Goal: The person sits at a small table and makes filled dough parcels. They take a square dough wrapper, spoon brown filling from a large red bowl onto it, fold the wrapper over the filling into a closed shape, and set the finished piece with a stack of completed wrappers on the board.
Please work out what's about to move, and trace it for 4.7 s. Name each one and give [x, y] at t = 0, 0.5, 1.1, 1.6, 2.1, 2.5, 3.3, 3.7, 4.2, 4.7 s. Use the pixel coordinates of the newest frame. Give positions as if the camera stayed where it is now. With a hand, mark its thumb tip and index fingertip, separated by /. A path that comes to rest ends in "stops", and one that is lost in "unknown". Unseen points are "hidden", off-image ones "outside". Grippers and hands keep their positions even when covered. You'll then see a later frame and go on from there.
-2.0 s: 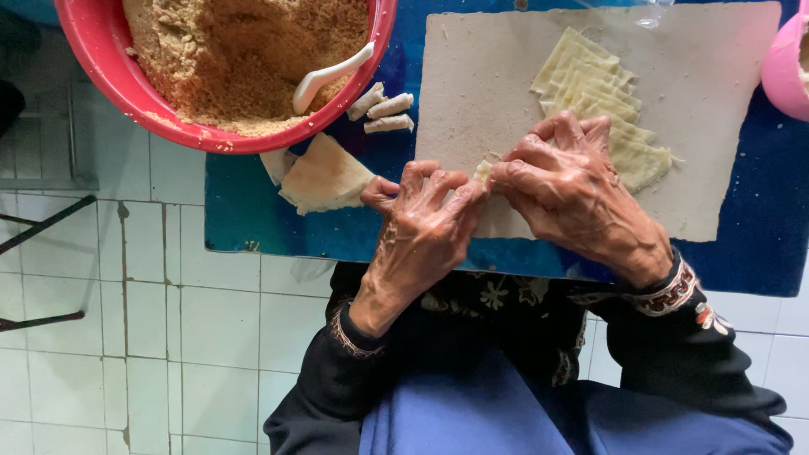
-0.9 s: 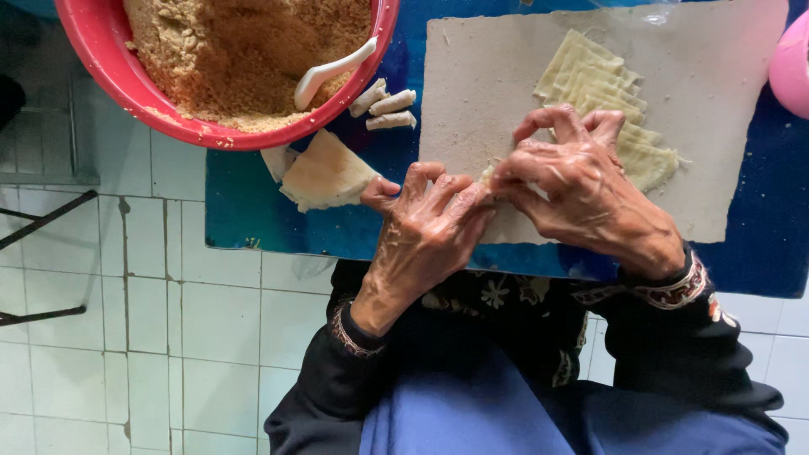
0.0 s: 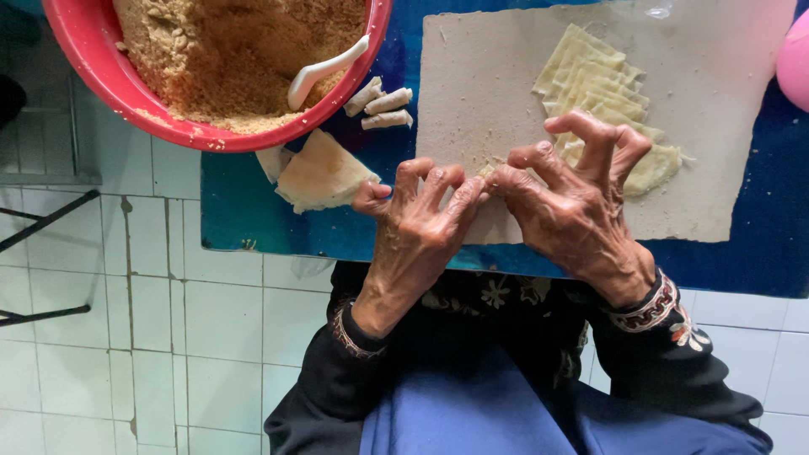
dough wrapper: [488, 174] [487, 173] [475, 153] [475, 148] [467, 172] [470, 175] [424, 163] hidden hidden hidden
left hand: [475, 198]/[479, 182] [468, 197]/[474, 172] [431, 184]/[416, 135] [441, 192]/[431, 139] [452, 188]/[446, 156] [451, 187]/[449, 164] [417, 168]/[406, 152] [370, 122]/[353, 96] [369, 153]/[351, 117] [397, 171]/[389, 149]
right hand: [493, 187]/[494, 178] [493, 175]/[491, 165] [458, 190]/[478, 120] [498, 153]/[496, 120] [472, 181]/[475, 166] [480, 182]/[474, 172] [493, 169]/[480, 170] [498, 176]/[484, 170] [431, 275]/[411, 270] [635, 232]/[631, 227]

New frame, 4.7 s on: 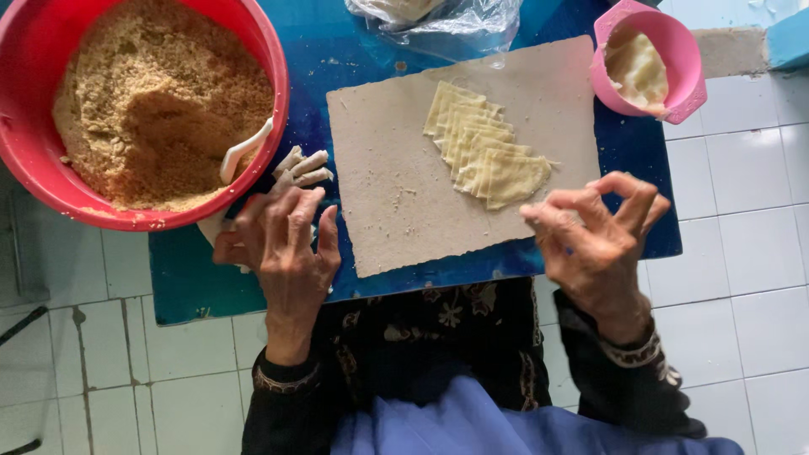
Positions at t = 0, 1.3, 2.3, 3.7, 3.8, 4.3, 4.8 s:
white plastic spoon: [245, 147] [245, 147] [245, 147] [202, 123] [186, 129] [212, 106] [207, 125]
dough wrapper: [516, 179] [529, 152] [403, 192] [344, 230] [331, 238] [344, 234] [340, 236]
left hand: [328, 210]/[316, 192] [459, 229]/[441, 180] [383, 204]/[390, 196] [352, 235]/[340, 215] [352, 234]/[339, 213] [356, 235]/[344, 213] [359, 237]/[344, 212]
right hand: [526, 219]/[518, 215] [562, 129]/[534, 137] [434, 186]/[430, 185] [191, 116]/[187, 108] [170, 124]/[177, 117] [200, 80]/[208, 87] [188, 88]/[192, 95]

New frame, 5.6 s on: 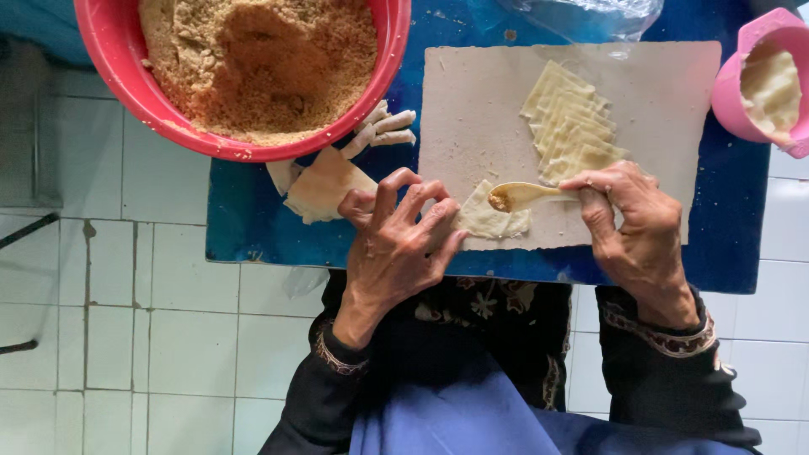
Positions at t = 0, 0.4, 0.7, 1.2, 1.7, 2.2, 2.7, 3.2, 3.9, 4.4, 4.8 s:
white plastic spoon: [528, 195] [518, 206] [514, 214] [506, 210] [526, 206] [330, 93] [344, 84] stops
dough wrapper: [490, 215] [500, 214] [495, 216] [496, 215] [504, 224] [504, 224] [504, 224] [518, 218] [510, 206] [510, 204] [510, 197]
left hand: [462, 232]/[452, 210] [464, 231]/[459, 211] [463, 231]/[458, 209] [464, 233]/[457, 211] [462, 233]/[457, 207] [469, 234]/[461, 216] [469, 233]/[470, 223] [485, 229]/[484, 223] [484, 223]/[487, 223] [475, 225]/[482, 219] [485, 221]/[487, 209]
right hand: [580, 189]/[570, 187] [572, 218]/[558, 210] [571, 232]/[549, 225] [557, 231]/[537, 221] [581, 222]/[569, 215] [377, 104]/[360, 75] [538, 231]/[549, 209] [522, 240]/[528, 224] [510, 230]/[508, 218] [501, 244]/[507, 217] [506, 219]/[500, 205]

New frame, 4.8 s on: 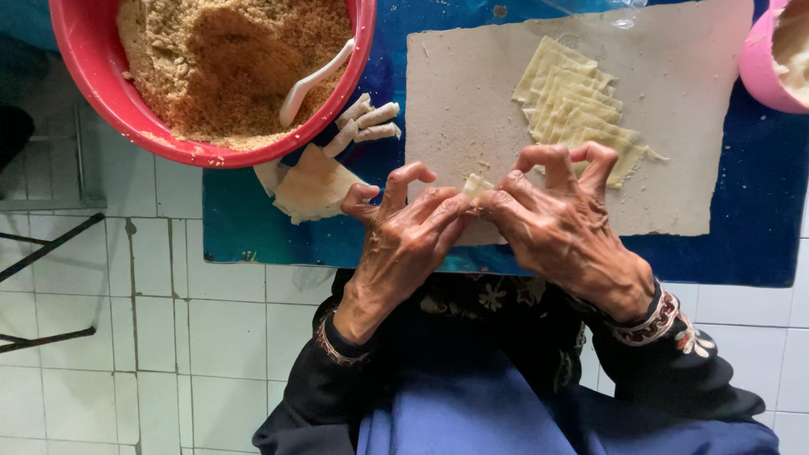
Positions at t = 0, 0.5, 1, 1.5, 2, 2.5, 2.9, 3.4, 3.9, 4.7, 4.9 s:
dough wrapper: [477, 191] [473, 185] [476, 187] [475, 187] [482, 184] [465, 172] [450, 136] hidden hidden [362, 88] [362, 88]
dough wrapper: [614, 152] [614, 152] [614, 152] [614, 152] [614, 152] [614, 152] [614, 152] [614, 152] [614, 152] [624, 137] [668, 100]
left hand: [466, 214]/[466, 202] [464, 211]/[469, 198] [469, 208]/[472, 197] [457, 202]/[466, 191] [465, 204]/[472, 184] [415, 189]/[402, 147] [349, 165]/[313, 135] [366, 183]/[322, 143] [392, 188]/[356, 151] [567, 221]/[582, 176] [567, 222]/[589, 173]
right hand: [488, 212]/[480, 197] [484, 199]/[483, 184] [488, 207]/[484, 194] [488, 211]/[487, 196] [495, 196]/[491, 184] [457, 209]/[477, 150] [456, 147]/[446, 121] [392, 143]/[362, 108] [591, 201]/[604, 177] [655, 147]/[657, 137] [701, 98]/[681, 103]

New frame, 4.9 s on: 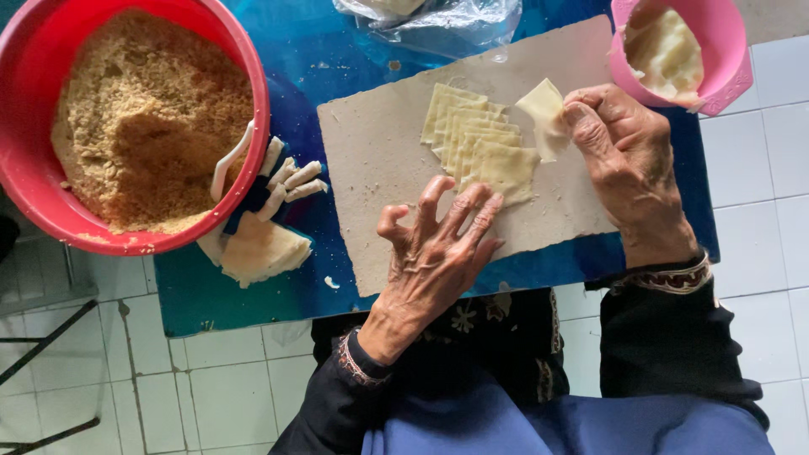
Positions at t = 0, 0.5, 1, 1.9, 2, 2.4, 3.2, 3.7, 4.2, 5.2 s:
white plastic spoon: [231, 157] [231, 157] [231, 157] [186, 155] [185, 163] [200, 137] [412, 225] [403, 237] [412, 242] [213, 152]
dough wrapper: [545, 116] [398, 236] [369, 238] [339, 253] [339, 252] [342, 250] [375, 244] [373, 245] [370, 246] [341, 252]
left hand: [493, 240]/[495, 193] [367, 255]/[369, 245] [345, 256]/[333, 250] [329, 262]/[321, 247] [330, 263]/[321, 244] [330, 266]/[314, 245] [357, 274]/[338, 252] [355, 273]/[337, 256] [351, 271]/[334, 251] [339, 265]/[321, 249]
right hand: [568, 111]/[559, 116] [407, 262]/[399, 253] [277, 164]/[264, 148] [166, 144]/[194, 145] [163, 147]/[192, 149] [177, 112]/[190, 122] [428, 231]/[417, 222] [422, 247]/[398, 239] [426, 253]/[409, 242] [164, 149]/[185, 156]

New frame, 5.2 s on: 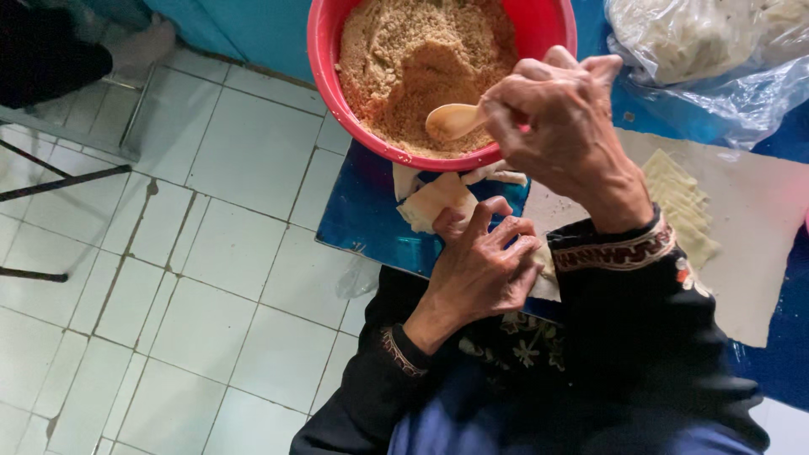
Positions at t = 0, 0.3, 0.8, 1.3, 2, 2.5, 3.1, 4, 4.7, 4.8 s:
white plastic spoon: [463, 120] [541, 136] [598, 270] [615, 263] [481, 131] stops
dough wrapper: [545, 259] [568, 264] [578, 269] [582, 271] [577, 268] [582, 270] [584, 269] [587, 262] [584, 253] [579, 249]
left hand: [536, 269]/[531, 248] [534, 267]/[532, 250] [544, 272]/[547, 254] [545, 275]/[549, 254] [542, 272]/[541, 260] [550, 271]/[552, 263] [562, 276]/[573, 266] [560, 282]/[570, 278] [568, 274]/[580, 259] [562, 270]/[574, 257]
right hand: [489, 106]/[491, 118] [596, 135]/[583, 130] [639, 286]/[640, 269] [654, 279]/[659, 268] [600, 224]/[604, 212] [605, 286]/[616, 281] [601, 298]/[607, 282] [586, 302]/[593, 278] [594, 277]/[587, 262] [585, 273]/[588, 259]

